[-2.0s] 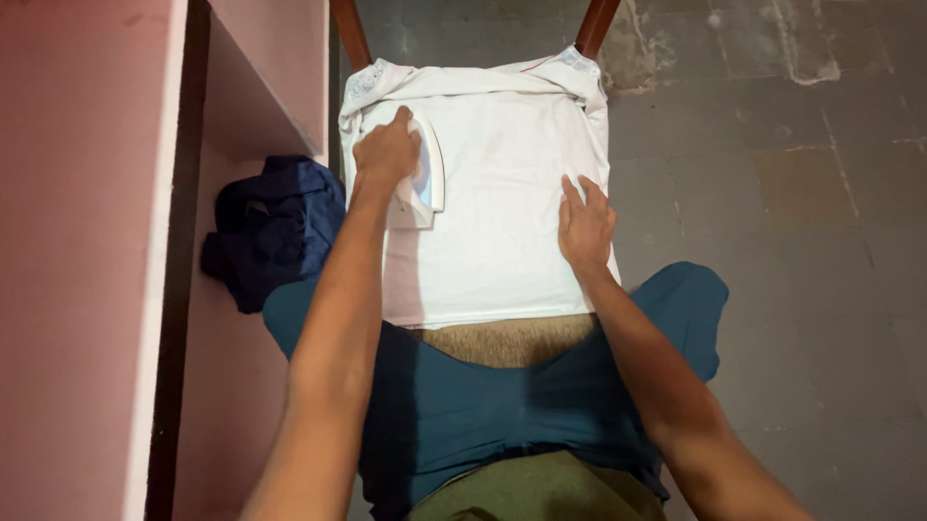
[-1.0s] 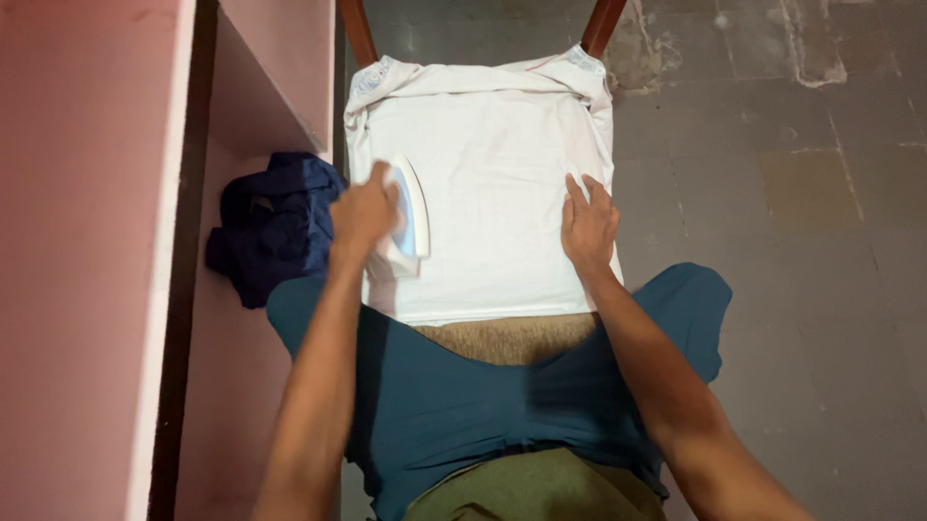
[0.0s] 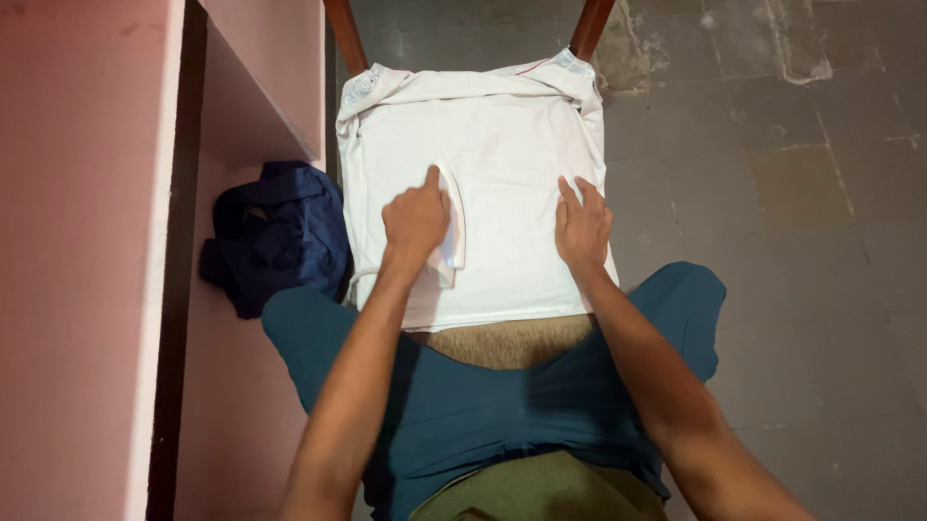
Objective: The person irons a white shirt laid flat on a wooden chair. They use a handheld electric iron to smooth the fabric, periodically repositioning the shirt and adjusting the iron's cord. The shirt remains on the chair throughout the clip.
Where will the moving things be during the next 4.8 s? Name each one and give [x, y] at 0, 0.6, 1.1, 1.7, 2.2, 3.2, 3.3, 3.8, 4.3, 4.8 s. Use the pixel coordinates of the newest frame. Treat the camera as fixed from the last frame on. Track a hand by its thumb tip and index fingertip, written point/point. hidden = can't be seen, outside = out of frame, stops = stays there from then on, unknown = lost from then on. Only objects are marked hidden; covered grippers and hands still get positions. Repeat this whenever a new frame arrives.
white and blue electric iron: [437, 226] [445, 186] [459, 217] [468, 217] [487, 195] [529, 211] [532, 205] [545, 208] [549, 219] [555, 209]
left hand: [444, 193]/[432, 169] [453, 149]/[443, 124] [467, 183]/[458, 159] [475, 181]/[468, 158] [498, 158]/[486, 136] [440, 265]/[430, 293] [430, 286]/[424, 307] [453, 328]/[456, 309] [448, 243]/[417, 172] [443, 269]/[421, 174]
right hand: [562, 202]/[561, 181] [560, 203]/[560, 182] [561, 202]/[561, 180] [561, 201]/[561, 179] [563, 201]/[563, 179] [530, 190]/[545, 169] [535, 186]/[547, 164] [548, 190]/[560, 164] [551, 201]/[561, 177] [557, 191]/[570, 170]

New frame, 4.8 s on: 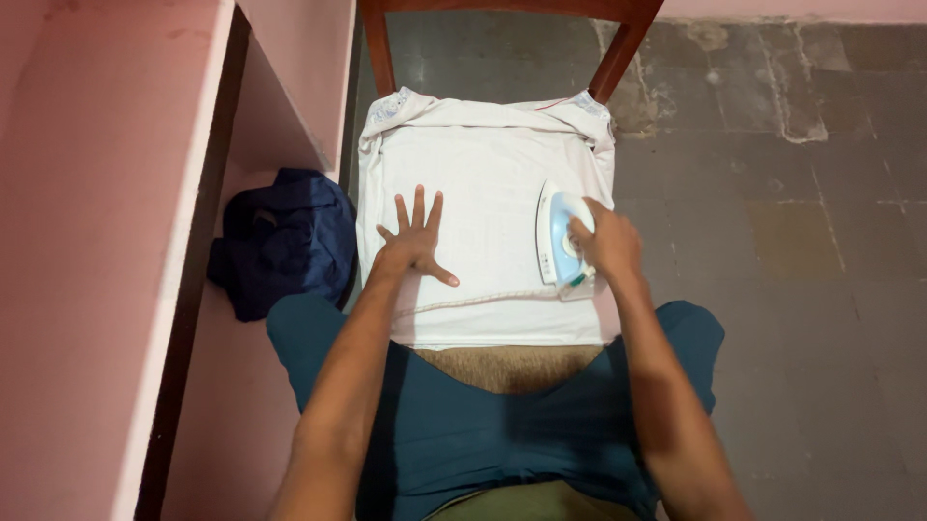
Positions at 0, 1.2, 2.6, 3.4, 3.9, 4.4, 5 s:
white and blue electric iron: [568, 239] [563, 229] [586, 239] [593, 241] [594, 217] [598, 239] [604, 269]
right hand: [571, 222]/[583, 203] [568, 208]/[583, 191] [593, 218]/[602, 200] [601, 222]/[610, 204] [603, 192]/[611, 177] [607, 218]/[614, 202] [615, 248]/[622, 233]

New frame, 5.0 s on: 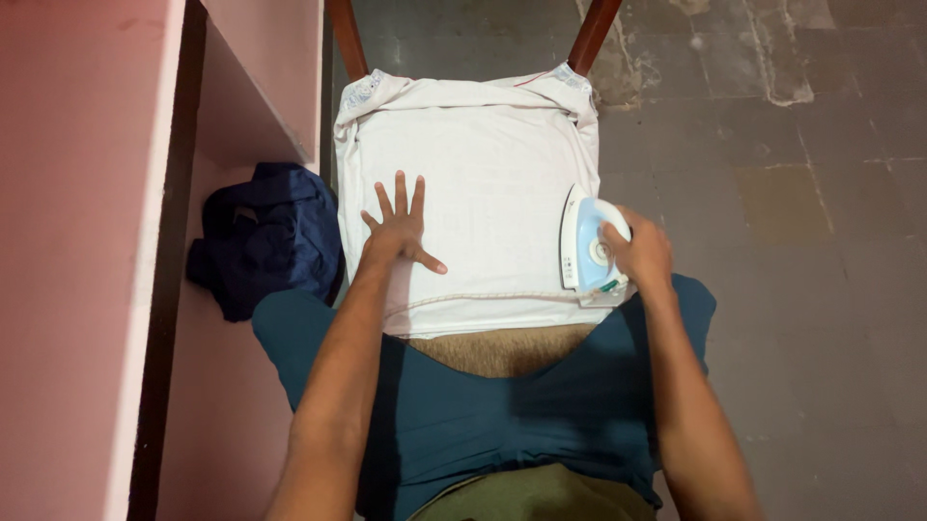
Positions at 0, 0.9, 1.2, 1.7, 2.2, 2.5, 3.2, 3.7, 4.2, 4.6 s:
white and blue electric iron: [594, 247] [605, 239] [604, 226] [597, 250] [570, 234] [554, 216] [531, 225] [524, 222] [507, 210] [496, 245]
right hand: [604, 226]/[611, 209] [618, 216]/[624, 202] [617, 202]/[623, 191] [606, 224]/[614, 210] [575, 213]/[593, 194] [558, 192]/[578, 174] [531, 202]/[550, 181] [524, 202]/[545, 179] [508, 184]/[526, 165] [494, 223]/[515, 201]

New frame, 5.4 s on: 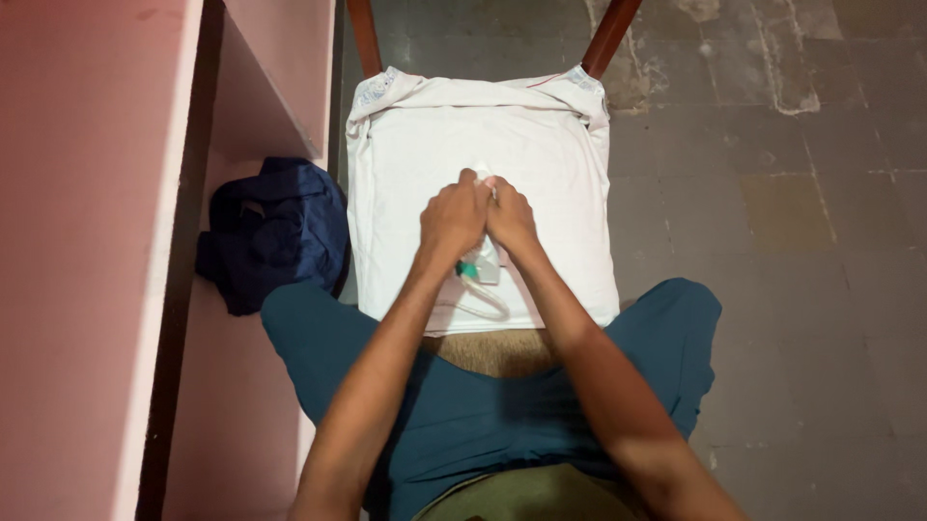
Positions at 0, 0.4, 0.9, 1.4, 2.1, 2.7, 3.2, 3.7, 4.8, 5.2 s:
white and blue electric iron: [479, 224] [467, 214] [465, 217] [441, 228] [423, 243] [420, 243] [411, 227] [411, 228] [424, 265] [425, 265]
left hand: [489, 182]/[474, 186] [478, 191]/[462, 172] [474, 193]/[460, 164] [446, 206]/[441, 174] [422, 220]/[411, 191] [420, 224]/[408, 192] [409, 201]/[398, 173] [408, 202]/[396, 175] [426, 244]/[413, 212] [425, 245]/[412, 213]
right hand: [484, 186]/[483, 186] [502, 213]/[501, 236] [412, 313]/[407, 287] [534, 225]/[542, 222] [542, 219]/[559, 195] stops

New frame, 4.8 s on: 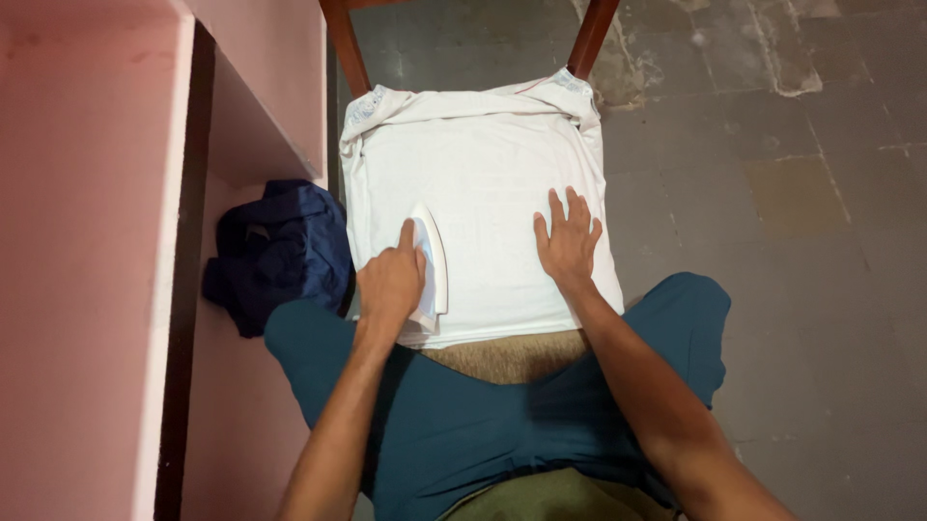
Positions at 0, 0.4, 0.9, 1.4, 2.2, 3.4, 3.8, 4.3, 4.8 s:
white and blue electric iron: [420, 271] [421, 270] [409, 238] [411, 242] [416, 260] [433, 253] [431, 238] [432, 238] [426, 264]
left hand: [420, 250]/[406, 219] [420, 250]/[405, 219] [407, 213]/[397, 185] [407, 217]/[398, 191] [412, 238]/[399, 209] [433, 228]/[421, 200] [432, 213]/[420, 185] [432, 215]/[419, 187] [427, 242]/[415, 212]

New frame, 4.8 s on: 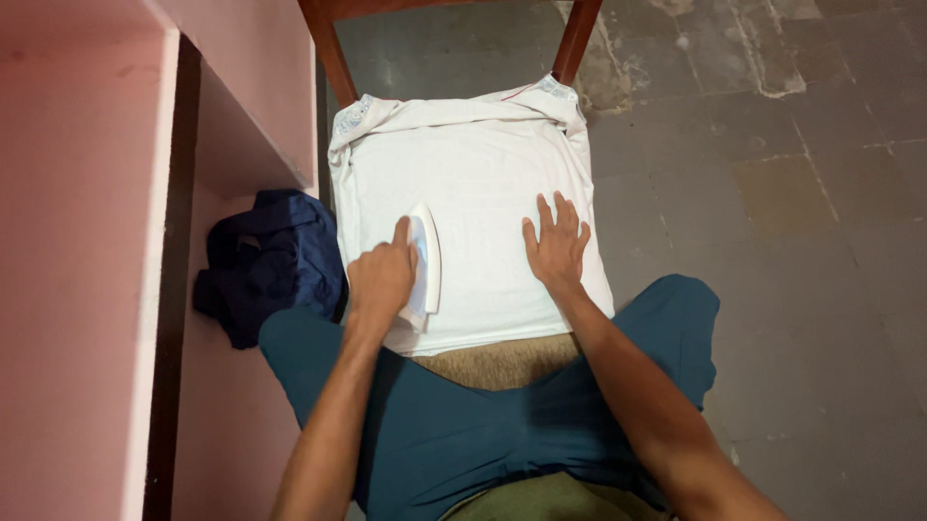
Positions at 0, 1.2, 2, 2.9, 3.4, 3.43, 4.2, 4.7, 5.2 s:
white and blue electric iron: [414, 269] [387, 231] [388, 240] [413, 237] [429, 276] [429, 277] [435, 267] [433, 235] [442, 276]
left hand: [414, 247]/[402, 217] [381, 202]/[368, 180] [382, 209]/[369, 188] [414, 208]/[404, 185] [436, 256]/[429, 225] [436, 253]/[429, 223] [442, 245]/[429, 218] [438, 209]/[427, 188] [452, 257]/[438, 226]

